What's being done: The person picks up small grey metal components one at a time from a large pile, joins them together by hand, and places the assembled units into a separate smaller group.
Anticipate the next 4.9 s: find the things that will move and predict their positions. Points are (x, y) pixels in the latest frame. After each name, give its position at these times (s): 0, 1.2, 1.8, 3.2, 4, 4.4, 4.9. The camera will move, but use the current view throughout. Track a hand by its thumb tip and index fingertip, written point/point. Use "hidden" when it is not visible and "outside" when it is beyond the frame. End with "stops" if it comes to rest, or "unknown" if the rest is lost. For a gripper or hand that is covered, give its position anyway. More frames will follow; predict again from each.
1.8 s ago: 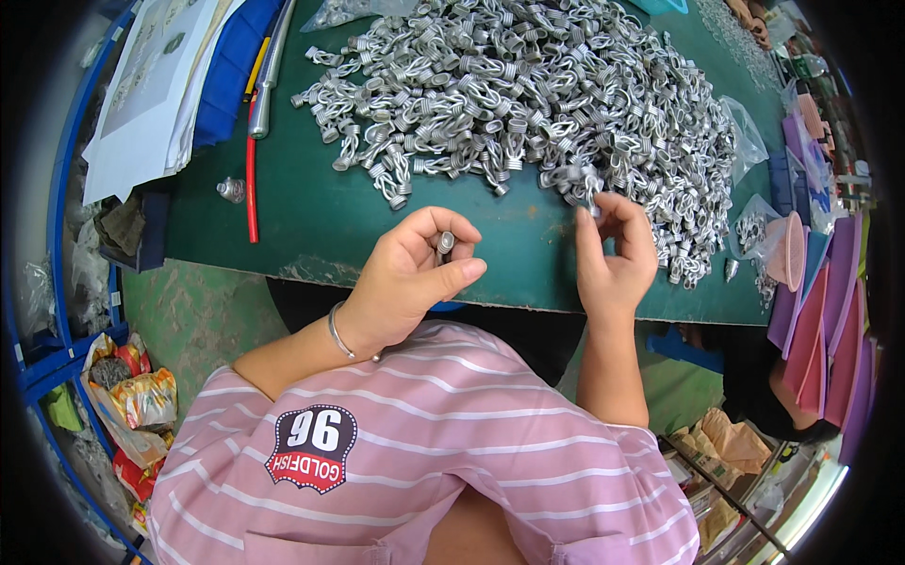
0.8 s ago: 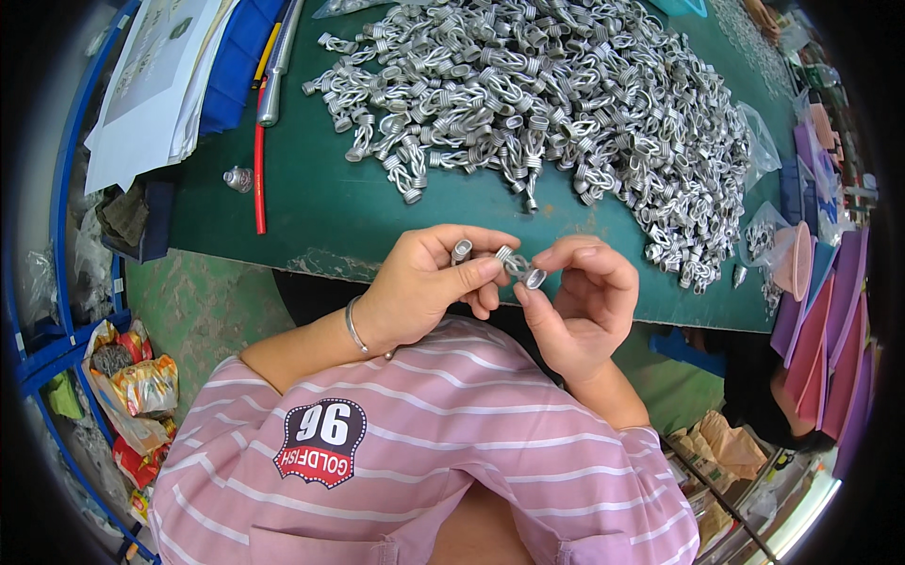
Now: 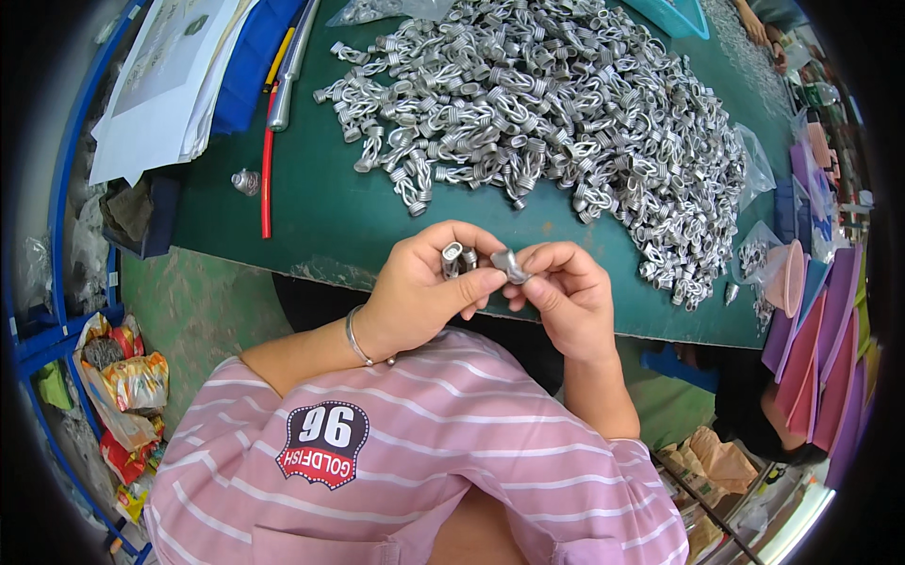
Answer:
grey metal twisted component: (451, 257) (436, 237) (445, 269) hidden hidden hidden hidden
grey metal twisted component: (470, 260) (455, 243) (467, 270) hidden hidden hidden hidden
grey metal twisted component: (509, 266) (508, 241) (506, 272) hidden hidden hidden hidden
grey metal twisted component: hidden hidden hidden (497, 218) (504, 268) (452, 287) (446, 255)
grey metal twisted component: hidden hidden hidden hidden (509, 227) (509, 227) (500, 254)
left hand: (498, 278)/(497, 250) (480, 242)/(481, 227) (497, 294)/(500, 260) (447, 314)/(451, 290) (482, 287)/(486, 256) (464, 250)/(486, 244) (486, 271)/(487, 239)
right hand: (528, 283)/(529, 269) (524, 241)/(534, 228) (522, 280)/(529, 263) (518, 239)/(534, 231) (519, 289)/(560, 260) (511, 275)/(533, 252) (525, 264)/(520, 252)

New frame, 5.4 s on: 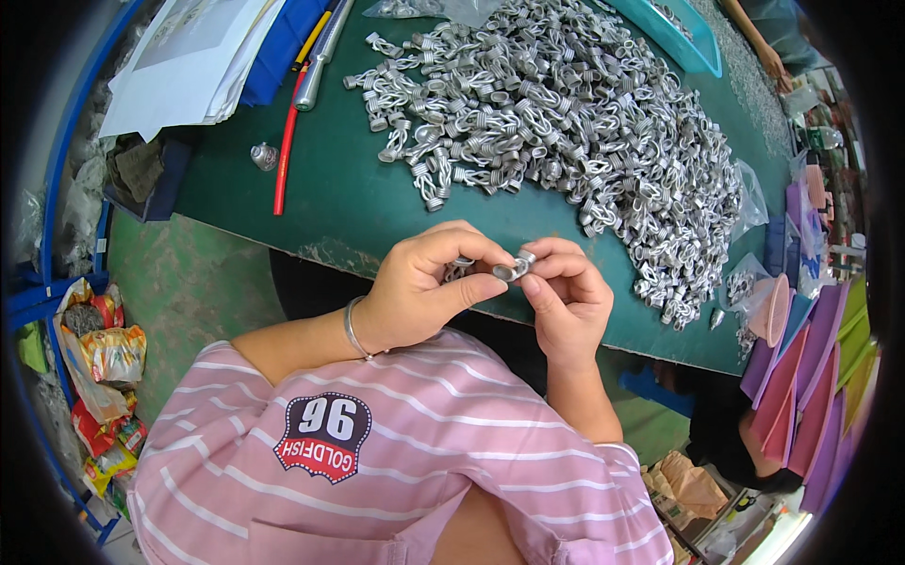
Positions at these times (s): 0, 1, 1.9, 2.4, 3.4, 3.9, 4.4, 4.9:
grey metal twisted component: (458, 266) (380, 238) (448, 269) (450, 276) (446, 268) (461, 272) (453, 260) (450, 269)
grey metal twisted component: (515, 266) (427, 236) (458, 276) (469, 276) (461, 272) (476, 276) (468, 262) (469, 266)
grey metal twisted component: hidden hidden (506, 276) (519, 279) (543, 283) (532, 293) (504, 271) (509, 281)
left hand: (498, 288)/(507, 262) (415, 237)/(407, 218) (493, 285)/(496, 268) (501, 296)/(510, 265) (495, 290)/(501, 263) (505, 291)/(513, 261) (497, 276)/(499, 250) (495, 289)/(502, 265)
right hand: (525, 279)/(542, 266) (488, 260)/(466, 240) (513, 284)/(538, 271) (527, 296)/(561, 279) (560, 278)/(570, 261) (552, 293)/(561, 281) (514, 290)/(520, 268) (530, 282)/(520, 267)

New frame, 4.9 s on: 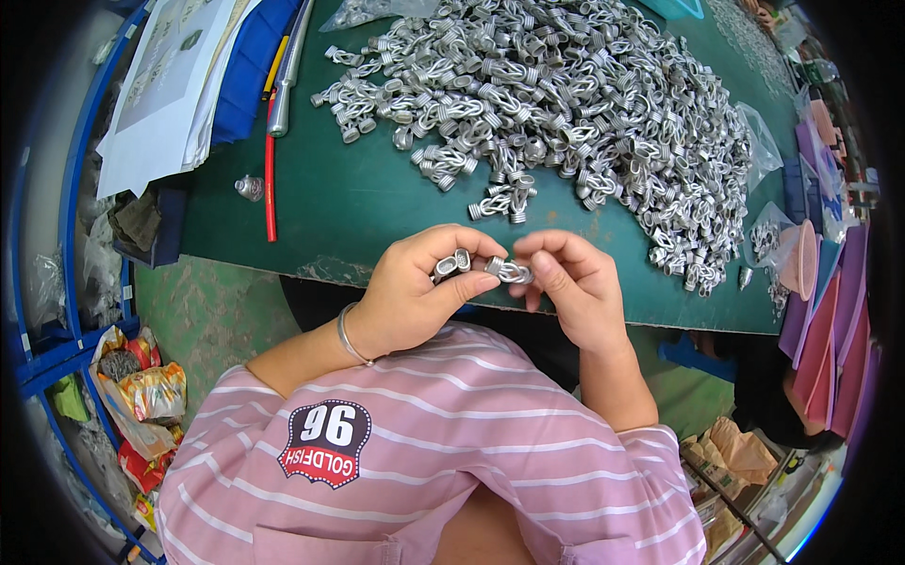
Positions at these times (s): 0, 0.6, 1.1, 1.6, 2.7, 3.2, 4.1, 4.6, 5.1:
grey metal twisted component: (509, 271) (493, 287) (401, 300) hidden hidden hidden hidden hidden hidden
grey metal twisted component: (519, 205) (519, 205) (525, 215) (528, 252) (448, 245) (458, 237) (458, 246) (436, 227) (439, 237)
grey metal twisted component: hidden hidden hidden (512, 192) (512, 192) (507, 243) (470, 263) (447, 235) (456, 244)
grey metal twisted component: (489, 208) (489, 208) (489, 208) (489, 208) (489, 208) (489, 208) (489, 208) (502, 217) (500, 242)
left hand: (494, 281)/(498, 255) (475, 263)/(499, 248) (413, 277)/(424, 271) (453, 340)/(470, 313) (475, 253)/(479, 252) (489, 262)/(488, 230) (466, 237)/(486, 222) (476, 240)/(475, 210) (481, 250)/(487, 233)
right hand: (532, 269)/(520, 254) (501, 306)/(530, 290) (530, 215)/(541, 195) (549, 266)/(575, 228) (536, 210)/(540, 194) (534, 250)/(539, 229) (516, 264)/(529, 242) (525, 236)/(532, 221) (512, 268)/(559, 239)

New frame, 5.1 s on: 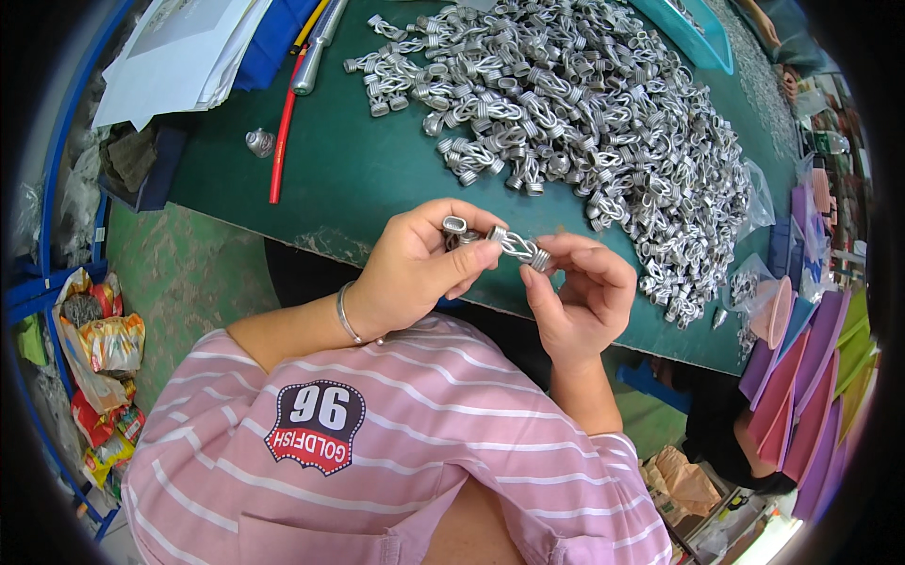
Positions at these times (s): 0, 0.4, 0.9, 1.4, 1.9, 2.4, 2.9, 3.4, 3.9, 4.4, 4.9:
grey metal twisted component: (454, 230) (451, 237) (455, 227) (457, 225) (456, 231) (447, 249) hidden hidden hidden hidden hidden
grey metal twisted component: (470, 240) (458, 249) (451, 266) (447, 243) (445, 250) hidden hidden hidden hidden hidden hidden
grey metal twisted component: (519, 247) (517, 247) (471, 258) (466, 238) (466, 245) hidden hidden hidden hidden hidden hidden
grey metal twisted component: hidden hidden (531, 175) (526, 216) (520, 253) (452, 290) hidden hidden hidden hidden hidden
grey metal twisted component: hidden hidden hidden hidden hidden hidden (527, 237) (533, 250) (513, 272) (445, 240) (444, 245)
grey metal twisted component: hidden hidden hidden hidden hidden hidden (539, 220) (556, 232) (556, 232) (531, 232) (514, 255)
left hand: (495, 250)/(501, 235) (491, 251)/(493, 249) (478, 227)/(495, 229) (496, 252)/(496, 230) (498, 262)/(504, 235) (453, 264)/(484, 254) (417, 247)/(431, 245) (434, 323)/(454, 291) (487, 270)/(505, 247) (483, 255)/(488, 225) (488, 260)/(500, 233)
right hand: (519, 273)/(572, 254) (529, 260)/(551, 235) (521, 270)/(533, 251) (551, 229)/(551, 213) (527, 280)/(577, 254) (524, 205)/(524, 181) (527, 264)/(532, 244) (562, 255)/(551, 240) (531, 304)/(560, 288) (552, 243)/(550, 231) (521, 282)/(557, 276)

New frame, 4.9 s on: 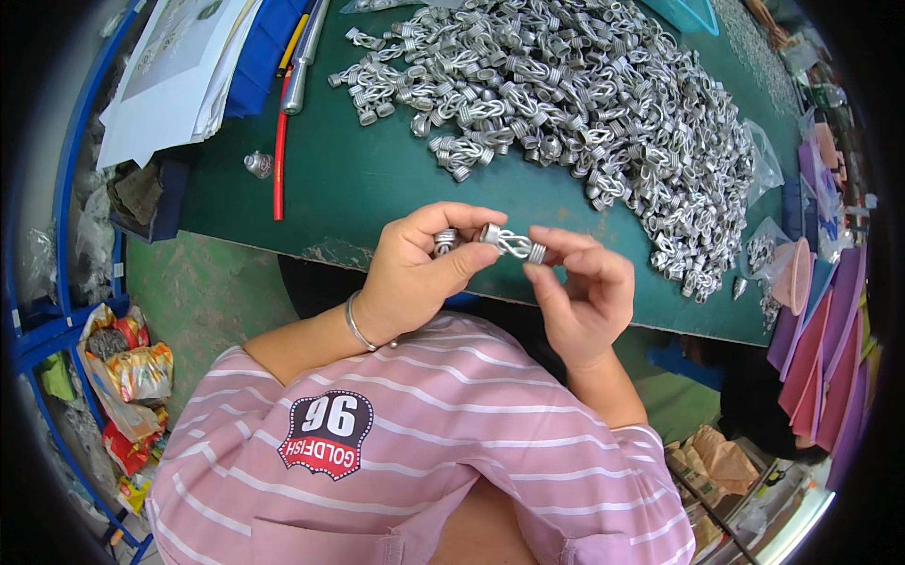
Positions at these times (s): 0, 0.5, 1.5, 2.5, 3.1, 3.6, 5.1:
grey metal twisted component: (444, 242) (419, 224) (427, 244) (433, 233) hidden hidden hidden
grey metal twisted component: (512, 243) (431, 215) (436, 242) (441, 220) hidden hidden hidden
grey metal twisted component: hidden (486, 153) (459, 246) (454, 270) (445, 275) hidden hidden
grey metal twisted component: hidden hidden hidden (506, 215) (444, 227) (467, 247) hidden
grey metal twisted component: hidden hidden hidden hidden (495, 152) (503, 248) hidden
left hand: (488, 251)/(499, 224) (458, 216)/(453, 202) (460, 212)/(472, 198) (473, 220)/(487, 216) (477, 226)/(479, 224) (494, 257)/(494, 236) (454, 348)/(474, 328)
right hand: (525, 270)/(559, 260) (510, 166)/(497, 144) (509, 223)/(507, 183) (506, 245)/(560, 203) (514, 159)/(503, 133) (515, 261)/(520, 241) (521, 272)/(520, 265)

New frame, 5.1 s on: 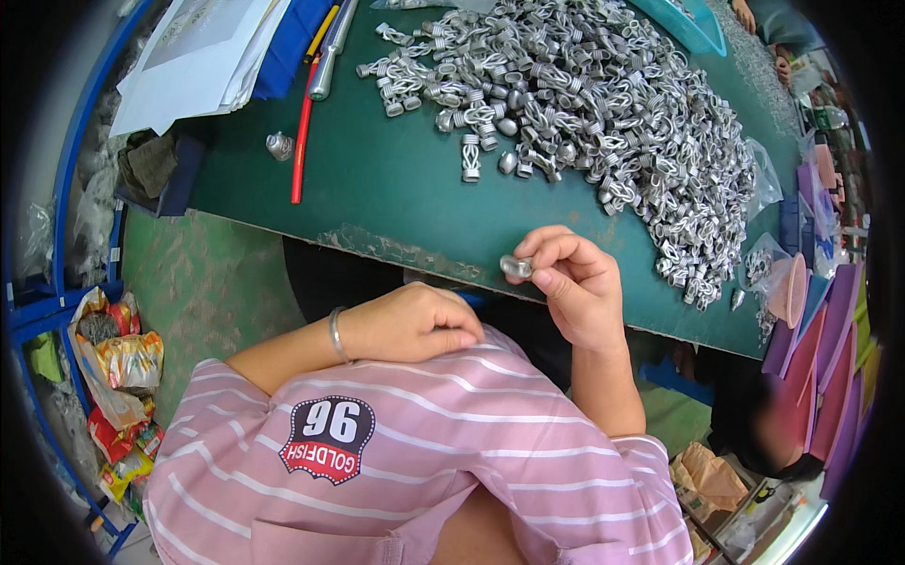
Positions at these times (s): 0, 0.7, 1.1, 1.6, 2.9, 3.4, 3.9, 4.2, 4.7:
grey metal twisted component: (515, 267) (454, 245) (455, 238) (454, 237) (449, 230) (453, 236) (447, 232) (453, 227) (427, 227)
grey metal twisted component: hidden (546, 170) (500, 235) (514, 240) (457, 229) (461, 232) hidden hidden hidden
grey metal twisted component: (526, 160) (526, 160) (526, 160) (526, 160) (507, 216) (505, 219) hidden hidden hidden
left hand: (462, 345)/(482, 326) (476, 249)/(485, 246) (492, 249)/(489, 229) (494, 248)/(496, 222) (492, 240)/(493, 212) (490, 242)/(495, 221) (476, 236)/(484, 223) (480, 234)/(486, 222) (463, 224)/(461, 203)
right hand: (536, 268)/(535, 260) (554, 181)/(552, 165) (516, 255)/(526, 234) (523, 260)/(557, 230) (531, 249)/(566, 217) (527, 241)/(540, 232) (789, 261)/(795, 263) (764, 239)/(769, 226) (491, 183)/(492, 166)

